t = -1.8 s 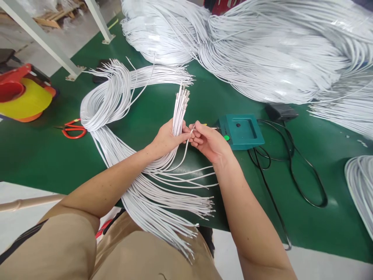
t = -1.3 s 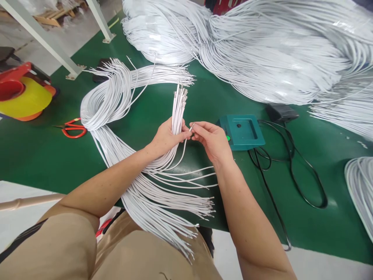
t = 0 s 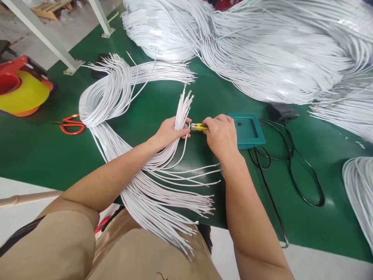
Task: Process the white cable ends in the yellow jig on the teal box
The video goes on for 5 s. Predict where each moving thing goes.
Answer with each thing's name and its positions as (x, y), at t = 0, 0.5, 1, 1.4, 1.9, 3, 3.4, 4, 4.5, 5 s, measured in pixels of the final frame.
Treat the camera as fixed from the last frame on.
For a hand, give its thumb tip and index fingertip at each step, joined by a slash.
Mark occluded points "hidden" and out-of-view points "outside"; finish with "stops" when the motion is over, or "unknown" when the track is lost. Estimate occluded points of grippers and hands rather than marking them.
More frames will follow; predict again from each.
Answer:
single white cable: (184, 152) (184, 153) (182, 151) (184, 115) hidden hidden hidden hidden hidden hidden
left hand: (191, 132)/(191, 122) (191, 132)/(191, 124) (190, 130)/(188, 121) (189, 124)/(188, 120) (197, 135)/(189, 129) (197, 132)/(193, 120) (194, 132)/(193, 123) (192, 129)/(191, 122) (191, 131)/(191, 123) (191, 133)/(190, 126)
right hand: (209, 128)/(204, 126) (208, 126)/(206, 122) (213, 121)/(215, 114) (175, 160)/(178, 166) (197, 121)/(198, 126) (199, 122)/(195, 127) (196, 125)/(196, 131) (209, 126)/(205, 126) (210, 126)/(205, 128) (224, 121)/(227, 110)

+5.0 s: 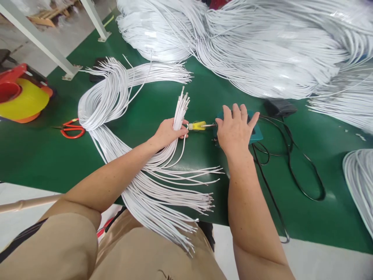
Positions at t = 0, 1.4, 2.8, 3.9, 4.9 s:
right hand: (221, 118)/(224, 108) (189, 126)/(190, 130) (192, 124)/(191, 130) (193, 125)/(192, 128) (194, 121)/(191, 126)

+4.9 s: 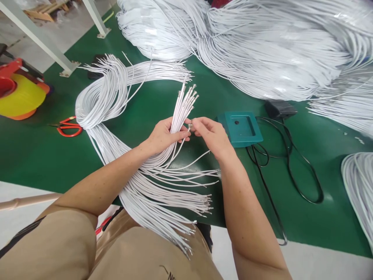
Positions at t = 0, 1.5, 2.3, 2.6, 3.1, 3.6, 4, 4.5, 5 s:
right hand: (194, 121)/(191, 126) (191, 127)/(190, 127) (190, 120)/(188, 129) (193, 127)/(191, 131) (206, 127)/(201, 124) (205, 126)/(199, 126) (216, 120)/(220, 108) (203, 120)/(196, 124) (190, 125)/(192, 127)

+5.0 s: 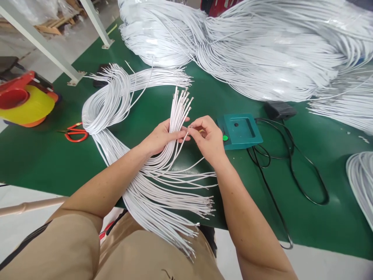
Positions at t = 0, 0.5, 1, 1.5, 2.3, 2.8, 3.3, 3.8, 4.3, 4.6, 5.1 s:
bunch of white cables: (174, 126) (177, 132) (181, 136) (178, 134) (175, 129) (173, 129) (176, 130) (175, 129) (173, 126) (176, 126) (180, 128)
single white cable: hidden (184, 160) (187, 158) (182, 154) (180, 151) (177, 151) (179, 152) (179, 151) (177, 150) (178, 151) (180, 152)
left hand: (187, 134)/(188, 121) (188, 144)/(187, 135) (192, 147)/(189, 142) (191, 145)/(185, 138) (190, 138)/(183, 134) (190, 135)/(182, 132) (189, 137)/(182, 134) (189, 135)/(189, 121) (186, 132)/(186, 123) (187, 132)/(187, 124) (189, 135)/(189, 127)
right hand: (189, 128)/(192, 130) (190, 135)/(192, 145) (200, 144)/(197, 147) (193, 139)/(188, 135) (192, 124)/(192, 128) (188, 128)/(192, 133) (192, 120)/(194, 136) (188, 127)/(188, 129) (194, 126)/(192, 126) (205, 129)/(200, 131) (206, 127)/(202, 127)

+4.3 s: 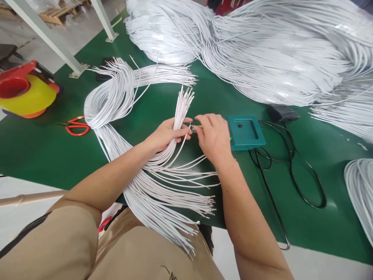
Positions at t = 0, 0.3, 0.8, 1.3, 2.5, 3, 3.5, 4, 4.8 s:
left hand: (191, 131)/(191, 122) (191, 131)/(191, 122) (193, 134)/(193, 126) (191, 131)/(188, 122) (195, 135)/(189, 131) (196, 135)/(186, 129) (196, 136)/(187, 131) (195, 135)/(186, 130) (194, 133)/(194, 122)
right hand: (199, 125)/(196, 125) (209, 129)/(204, 130) (210, 126)/(206, 126) (218, 121)/(222, 112) (195, 124)/(196, 129) (198, 122)/(196, 126) (197, 126)/(200, 132) (200, 122)/(196, 129) (197, 123)/(194, 129)

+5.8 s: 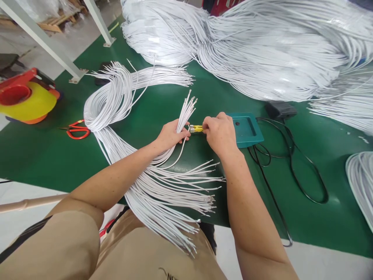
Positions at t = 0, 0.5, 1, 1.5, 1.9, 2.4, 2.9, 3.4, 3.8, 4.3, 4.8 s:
left hand: (190, 134)/(189, 126) (188, 134)/(187, 126) (191, 133)/(193, 122) (189, 131)/(190, 126) (194, 137)/(190, 131) (194, 133)/(184, 129) (193, 135)/(186, 132) (193, 138)/(187, 134) (193, 136)/(186, 133) (192, 133)/(193, 121) (191, 130)/(190, 122)
right hand: (208, 126)/(203, 129) (220, 120)/(226, 110) (197, 125)/(194, 133) (205, 137)/(199, 148) (196, 121)/(199, 125) (193, 124)/(193, 130) (196, 120)/(195, 131) (195, 122)/(201, 136) (196, 122)/(197, 134) (193, 126)/(191, 129) (207, 128)/(204, 127)

